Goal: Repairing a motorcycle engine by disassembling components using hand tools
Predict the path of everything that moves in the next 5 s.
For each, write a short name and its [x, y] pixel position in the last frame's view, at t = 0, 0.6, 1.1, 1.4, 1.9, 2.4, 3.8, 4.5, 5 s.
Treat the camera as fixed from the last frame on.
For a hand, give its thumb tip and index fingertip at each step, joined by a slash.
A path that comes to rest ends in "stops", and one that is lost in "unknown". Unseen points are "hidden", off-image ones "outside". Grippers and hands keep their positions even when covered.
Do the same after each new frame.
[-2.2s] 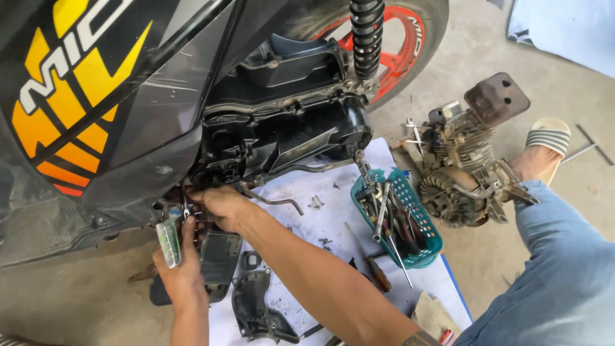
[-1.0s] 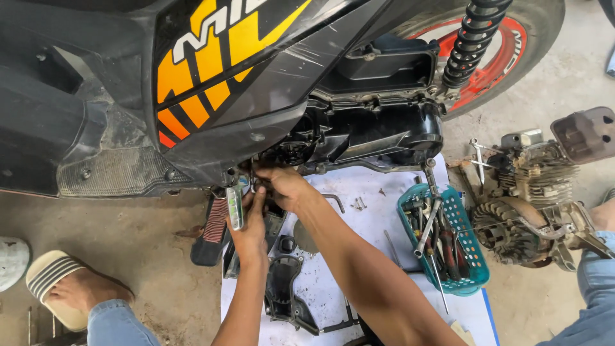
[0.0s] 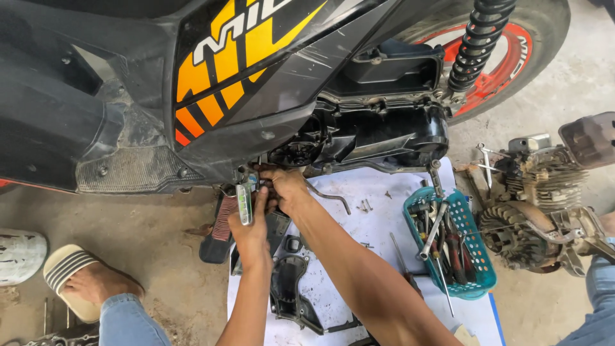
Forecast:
left hand: [265, 190]/[263, 198] [273, 190]/[262, 196] [249, 188]/[270, 195] [261, 192]/[262, 201] [244, 205]/[254, 211] [269, 197]/[256, 196] [256, 198]/[254, 192] [248, 202]/[252, 192] [242, 196]/[250, 196]

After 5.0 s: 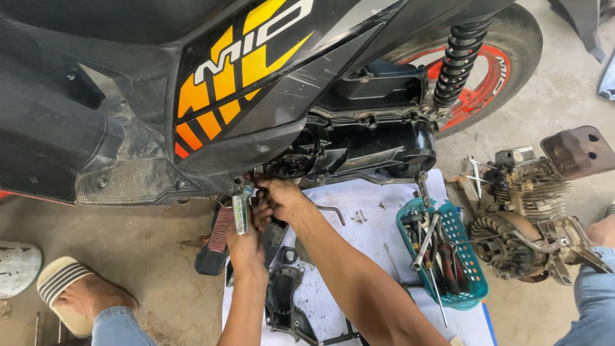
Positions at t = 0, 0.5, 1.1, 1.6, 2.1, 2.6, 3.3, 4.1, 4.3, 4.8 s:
L-shaped chrome socket wrench: [254, 190] [256, 191] [259, 196] [257, 191] [262, 195] [255, 193] [269, 203] [310, 190] [312, 195] [325, 226]
left hand: [245, 206]/[253, 205] [249, 203]/[261, 215] [251, 209]/[254, 206] [259, 202]/[269, 212] [253, 204]/[251, 201] [246, 210]/[247, 211] [265, 206]/[259, 203] [258, 164]/[253, 175] [257, 190]/[257, 195] [299, 232]/[295, 229]
right hand: [254, 177]/[257, 182] [250, 173]/[254, 182] [252, 176]/[255, 183] [258, 175]/[258, 182] [249, 173]/[257, 182] [256, 181]/[258, 177] [257, 191]/[263, 196] [299, 190]/[304, 191] [306, 199]/[310, 208] [320, 230]/[324, 229]

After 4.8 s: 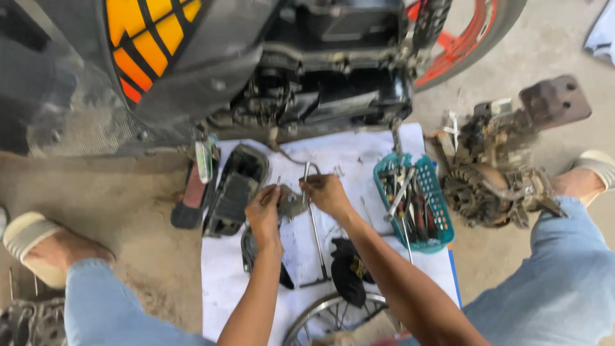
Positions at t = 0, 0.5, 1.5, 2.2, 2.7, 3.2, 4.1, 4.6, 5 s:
L-shaped chrome socket wrench: [306, 182] [337, 178] [247, 159] [273, 155] [247, 165] [251, 166] [246, 166] [250, 169] [253, 171]
small silver bolt: [279, 181] [293, 183] [321, 188] stops
left hand: [278, 187]/[275, 185] [319, 175]/[317, 175] [242, 152]/[238, 140] [221, 130]/[240, 120] [218, 130]/[238, 138] [234, 147]/[241, 152] [246, 143]/[240, 142] [249, 156]/[246, 166] [255, 154]/[245, 155]
right hand: [300, 185]/[304, 185] [334, 181]/[334, 182] [243, 160]/[242, 156] [274, 158]/[270, 154] [245, 151]/[246, 149] [251, 151]/[249, 147] [249, 178]/[246, 173] [255, 172]/[248, 168] [252, 171]/[248, 168]

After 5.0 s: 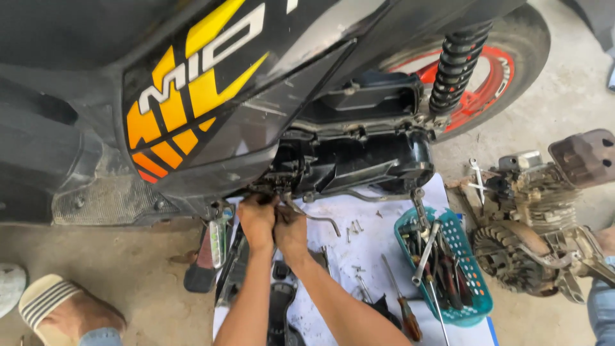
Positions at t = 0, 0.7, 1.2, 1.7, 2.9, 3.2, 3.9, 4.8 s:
left hand: [277, 197]/[268, 198] [274, 193]/[272, 203] [276, 192]/[273, 201] [275, 199]/[271, 200] [273, 214]/[268, 205] [280, 217]/[277, 216] [279, 221]/[278, 217] [280, 222]/[281, 219]
right hand: [275, 214]/[272, 210] [288, 216]/[275, 216] [270, 218]/[272, 221] [272, 204]/[270, 210] [276, 197]/[273, 199] [278, 196]/[270, 196] [274, 209]/[271, 205] [272, 204]/[270, 203]

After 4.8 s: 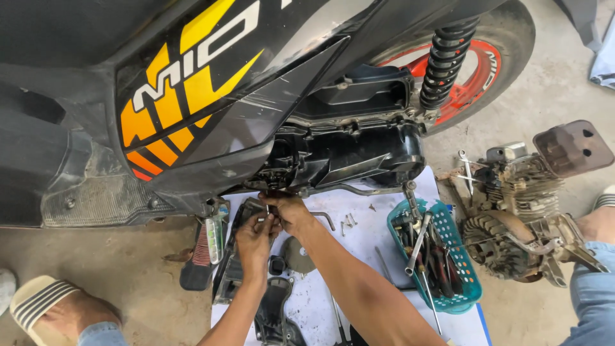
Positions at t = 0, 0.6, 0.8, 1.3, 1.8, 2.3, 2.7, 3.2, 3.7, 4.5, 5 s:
left hand: [271, 219]/[272, 216] [284, 218]/[272, 213] [268, 217]/[275, 219] [248, 213]/[262, 208] [286, 221]/[270, 208] [269, 212]/[273, 214] [265, 219]/[265, 210] [285, 222]/[276, 214] [250, 215]/[266, 215] [261, 211]/[277, 221] [280, 221]/[272, 209]
right hand: [263, 200]/[261, 199] [261, 200]/[266, 200] [265, 192]/[253, 197] [267, 199]/[265, 197] [263, 195]/[268, 195] [267, 197]/[266, 196] [271, 196]/[269, 194] [264, 191]/[277, 189] [270, 197]/[274, 191] [268, 190]/[265, 189] [271, 198]/[269, 199]

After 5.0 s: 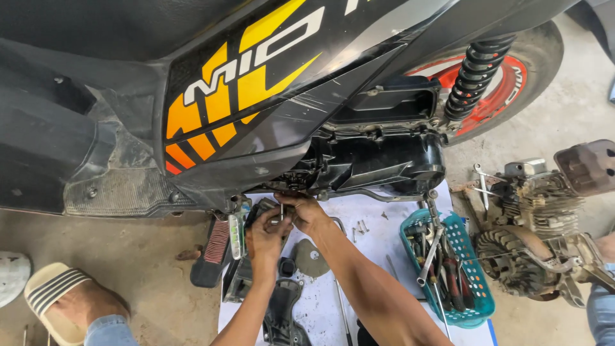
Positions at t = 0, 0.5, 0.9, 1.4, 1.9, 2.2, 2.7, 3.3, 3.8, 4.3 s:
left hand: [289, 222]/[281, 210] [276, 219]/[282, 218] [281, 229]/[280, 221] [259, 216]/[275, 218] [274, 219]/[284, 224] [298, 235]/[283, 215] [274, 218]/[290, 227] [276, 221]/[278, 215] [255, 220]/[267, 221] [270, 221]/[287, 226]

